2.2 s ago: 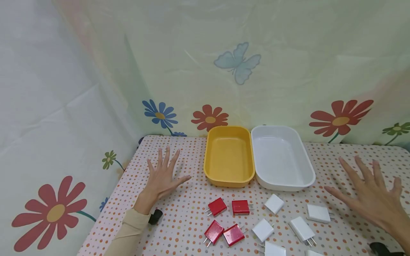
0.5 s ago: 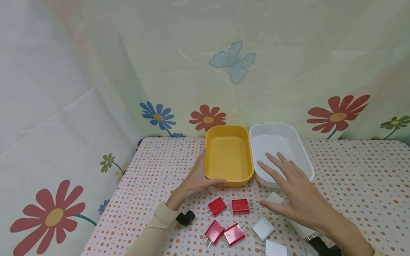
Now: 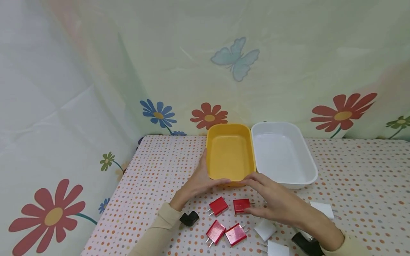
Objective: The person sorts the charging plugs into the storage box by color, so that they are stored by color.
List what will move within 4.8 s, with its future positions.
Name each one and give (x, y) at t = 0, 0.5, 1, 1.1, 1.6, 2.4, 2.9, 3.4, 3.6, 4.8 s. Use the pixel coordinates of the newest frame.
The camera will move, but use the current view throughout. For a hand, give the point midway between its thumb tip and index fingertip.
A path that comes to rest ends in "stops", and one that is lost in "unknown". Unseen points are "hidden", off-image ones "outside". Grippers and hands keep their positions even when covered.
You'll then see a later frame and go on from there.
red charging plug: (242, 206) (241, 205) (242, 205) (242, 205) (243, 206) (240, 166) (236, 162) (235, 167) (235, 168) hidden
right hand: (250, 198) (247, 208) (246, 209) (246, 209) (246, 210) (245, 171) (242, 165) (240, 170) (242, 170) (234, 181)

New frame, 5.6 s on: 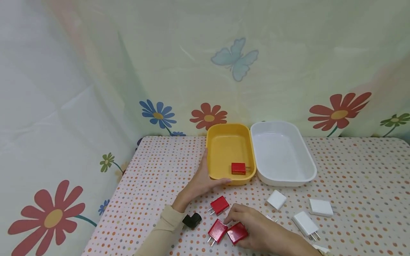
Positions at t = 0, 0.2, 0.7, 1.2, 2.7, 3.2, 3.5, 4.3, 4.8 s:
red charging plug: (237, 233) (237, 234) (238, 234) (238, 235) (231, 143) (235, 151) (233, 154) (236, 156) (239, 156)
right hand: (238, 236) (239, 239) (241, 239) (241, 239) (237, 145) (241, 152) (240, 154) (243, 155) (244, 150)

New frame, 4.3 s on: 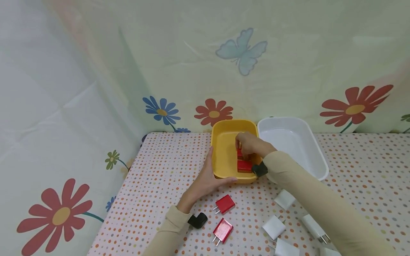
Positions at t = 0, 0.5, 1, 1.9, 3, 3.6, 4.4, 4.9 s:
red charging plug: (223, 230) (223, 230) (223, 230) (222, 232) (225, 238) (232, 190) (227, 162) (225, 164)
right hand: (250, 153) (250, 148) (230, 177) (229, 234) (235, 242) (234, 193) (232, 163) (230, 166)

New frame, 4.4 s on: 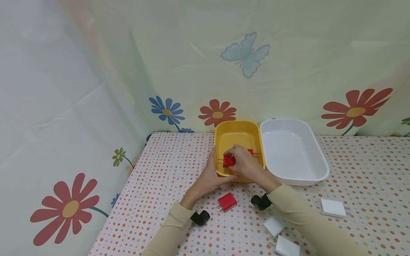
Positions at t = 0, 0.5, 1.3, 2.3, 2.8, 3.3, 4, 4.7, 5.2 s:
red charging plug: (227, 201) (227, 201) (227, 201) (227, 201) (226, 202) (225, 204) (229, 208) (234, 199) (233, 154)
right hand: (235, 163) (232, 165) (233, 164) (226, 182) (231, 203) (232, 206) (234, 210) (238, 201) (238, 157)

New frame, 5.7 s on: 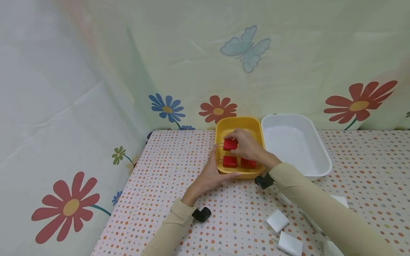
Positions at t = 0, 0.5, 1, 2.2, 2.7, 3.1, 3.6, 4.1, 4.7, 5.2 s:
white charging plug: (277, 221) (277, 221) (277, 221) (277, 221) (277, 221) (277, 221) (277, 222) (277, 220) (302, 158) (300, 155)
right hand: (236, 146) (236, 148) (236, 149) (240, 166) (274, 205) (282, 226) (283, 227) (281, 225) (305, 164) (304, 158)

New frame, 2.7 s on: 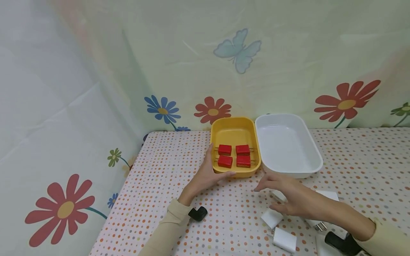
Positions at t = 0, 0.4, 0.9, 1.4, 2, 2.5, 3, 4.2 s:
white charging plug: (272, 218) (272, 218) (272, 218) (272, 216) (294, 155) (293, 153) (290, 160) (296, 159)
right hand: (269, 201) (277, 221) (277, 223) (276, 221) (298, 162) (297, 156) (297, 161) (296, 160)

